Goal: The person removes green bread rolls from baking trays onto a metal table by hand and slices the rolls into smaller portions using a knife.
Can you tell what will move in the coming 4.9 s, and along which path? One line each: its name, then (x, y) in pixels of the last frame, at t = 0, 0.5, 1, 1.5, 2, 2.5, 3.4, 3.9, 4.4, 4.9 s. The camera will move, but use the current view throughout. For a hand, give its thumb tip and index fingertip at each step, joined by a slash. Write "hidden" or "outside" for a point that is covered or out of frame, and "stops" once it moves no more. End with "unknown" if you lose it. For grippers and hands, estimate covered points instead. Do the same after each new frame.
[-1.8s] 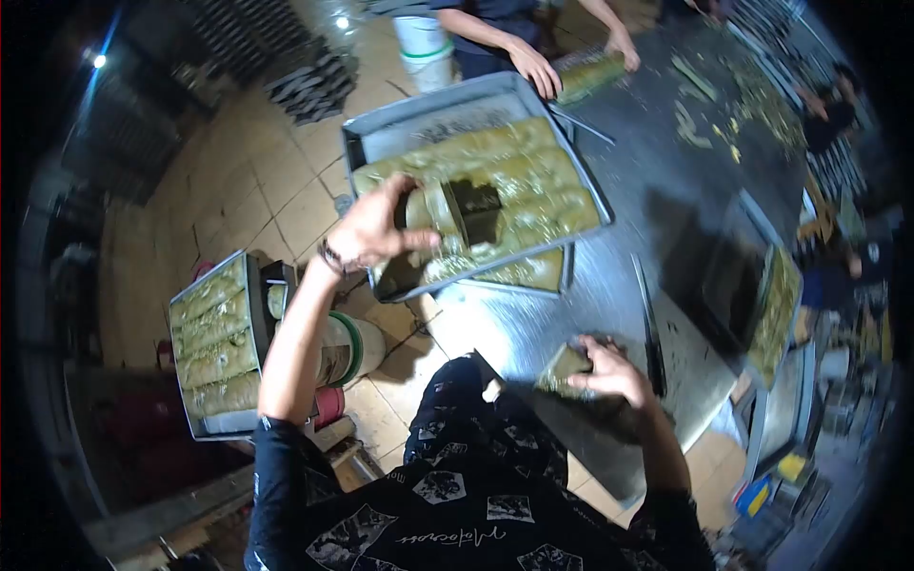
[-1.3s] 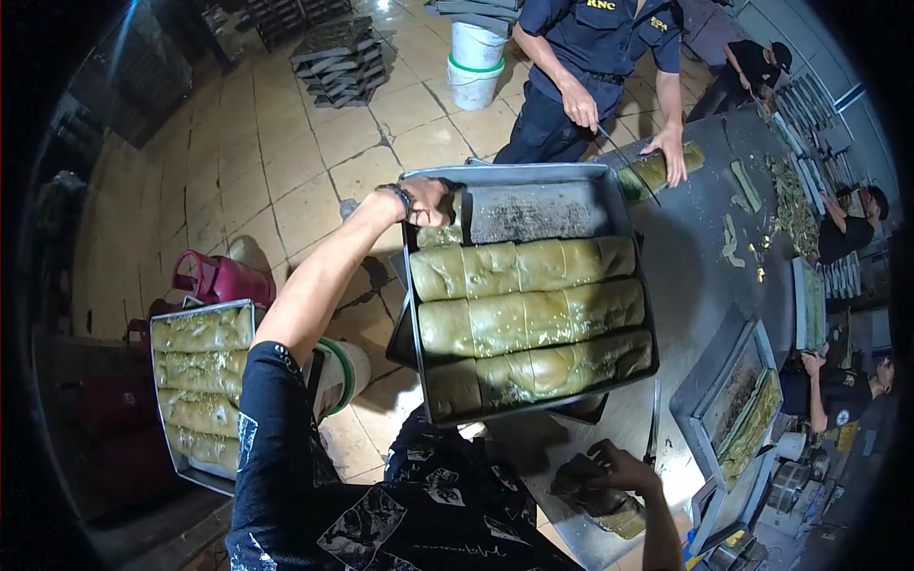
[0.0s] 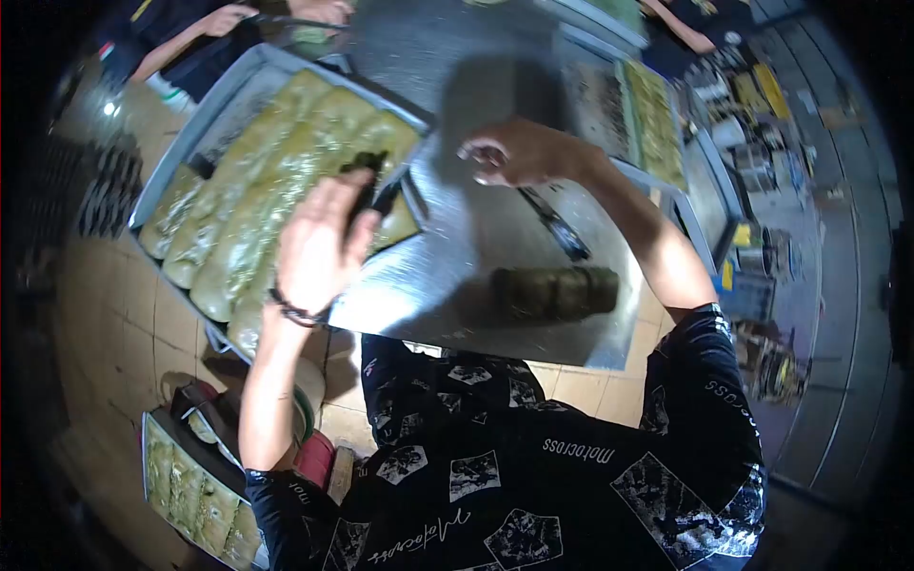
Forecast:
cut green bread piece: (520, 293) (542, 291) (526, 294) (205, 124) (209, 160) stops
cut green bread piece: (563, 293) (573, 289) (558, 285) (254, 71) (238, 120) stops
cut green bread piece: (600, 291) (600, 291) (600, 291) (600, 291) (600, 291) (600, 291) (367, 67) (272, 79) (268, 81) (264, 83)
metal baking tray of long green rolls: (197, 492) (197, 492) (197, 492) (197, 492) (197, 492) (197, 492) (197, 492) (197, 492) (197, 492) (219, 503)
left hand: (368, 217)/(363, 178) (530, 315)/(512, 269) (510, 317)/(516, 275) (208, 134)/(192, 107) (207, 151)/(200, 135) (215, 188)/(206, 164) (268, 110)/(259, 85) (254, 125)/(248, 102) (127, 387)/(102, 378) outside
right hand: (480, 181)/(471, 159) (588, 303)/(575, 261) (562, 299)/(553, 265) (269, 61)/(254, 50) (224, 107)/(232, 108) (490, 136)/(477, 114) (391, 83)/(360, 45) (267, 83)/(259, 76) (194, 115)/(176, 106) (278, 525)/(275, 502)

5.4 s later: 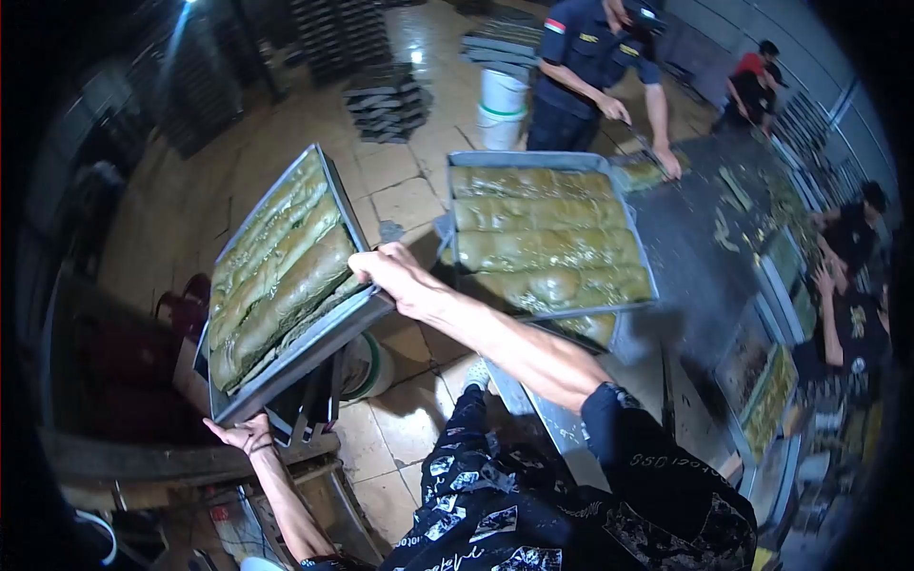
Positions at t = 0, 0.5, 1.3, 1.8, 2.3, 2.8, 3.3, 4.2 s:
metal baking tray of long green rolls: (286, 285) (512, 217) (558, 221) stops
long green bread roll: (290, 311) (290, 311) (565, 237) (551, 269) (649, 432) (622, 460) stops
long black-handled knife: (667, 388) (667, 388) (667, 388) (667, 388) (667, 388) (669, 396) (664, 527) (624, 527)
left hand: (202, 415)/(221, 389) (373, 260)/(384, 224) (490, 215)/(501, 190) (475, 238)/(494, 202) (594, 407)/(614, 369) (592, 417)/(609, 401) (664, 497)/(665, 485) (661, 496)/(662, 485)
right hand: (352, 266)/(365, 278) (630, 289)/(633, 293) (625, 273)/(631, 251) (602, 302)/(620, 274) (685, 469)/(697, 447) (666, 439)/(675, 429) (630, 562)/(633, 551) (584, 559)/(614, 552)

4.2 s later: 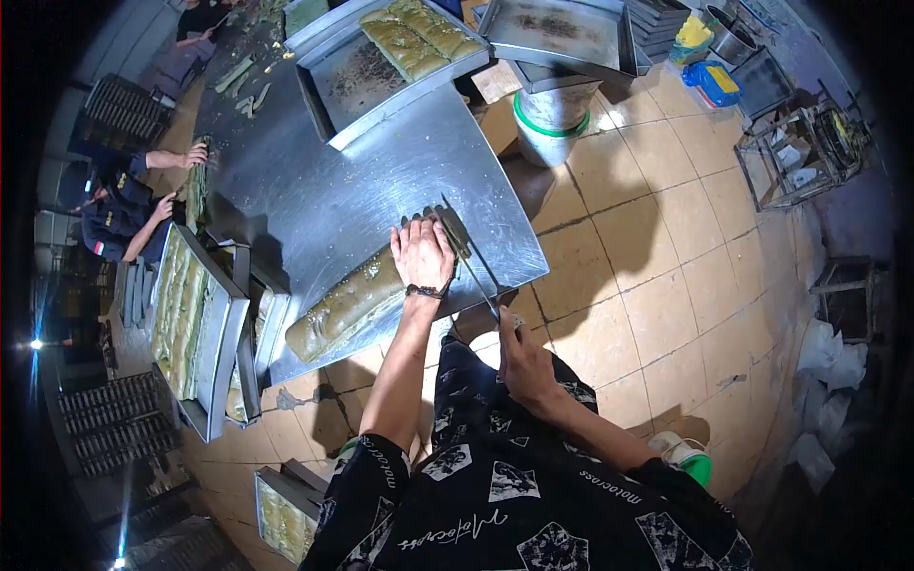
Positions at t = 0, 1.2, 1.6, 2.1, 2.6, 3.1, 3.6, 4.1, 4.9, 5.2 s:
long green bread roll: (368, 290) (362, 292) (361, 291) (361, 290) (353, 295) (345, 298) (342, 260) (384, 260) (389, 285) (390, 284)
long black-handled knife: (476, 276) (461, 250) (476, 275) (484, 280) (442, 223) (296, 102) (415, 183) (479, 203) (504, 264) (506, 275)
thin green bread end slice: hidden (429, 230) (429, 230) (429, 230) (443, 214) (332, 122) (273, 126) stops
left hand: (436, 225)/(430, 218) (438, 229)/(431, 220) (436, 227)/(429, 218) (433, 224)/(427, 219) (380, 286)/(343, 257) (345, 334)/(305, 304) (419, 292)/(410, 286) (314, 265)/(306, 276) (463, 218)/(452, 220) (463, 219)/(454, 220)
right hand: (504, 340)/(501, 300) (494, 315)/(490, 278) (513, 342)/(510, 311) (525, 357)/(521, 326) (464, 249)/(465, 216) (297, 134)/(310, 128) (459, 225)/(471, 216) (467, 233)/(487, 219) (521, 311)/(525, 282) (533, 327)/(531, 292)

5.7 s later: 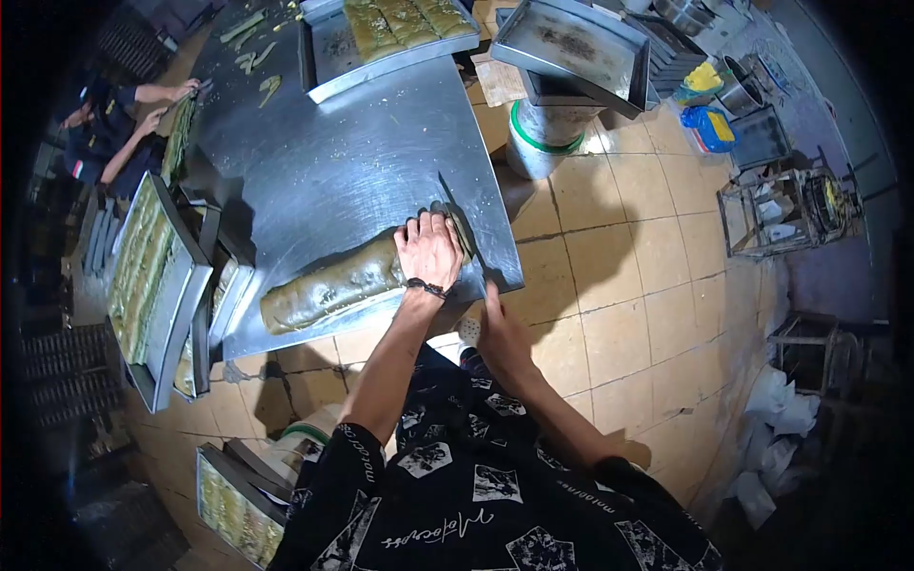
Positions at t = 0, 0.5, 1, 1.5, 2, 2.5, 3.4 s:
long green bread roll: (360, 276) (358, 276) (357, 277) (350, 280) (344, 281) (333, 289) (340, 287)
long black-handled knife: (476, 257) (477, 269) (471, 260) (492, 306) (413, 196) (249, 61) (411, 273)
thin green bread end slices: hidden (463, 233) (463, 233) (463, 233) (449, 224) (223, 100) (238, 108)
left hand: (447, 221)/(439, 217) (446, 222)/(438, 218) (448, 221)/(440, 218) (438, 219)/(429, 220) (398, 288)/(358, 231) (390, 279)/(345, 237) (372, 236)/(367, 239)
right hand: (486, 314)/(493, 284) (494, 329)/(499, 302) (491, 322)/(495, 289) (518, 373)/(521, 347) (454, 227)/(455, 203) (267, 95)/(285, 104) (440, 325)/(438, 297)

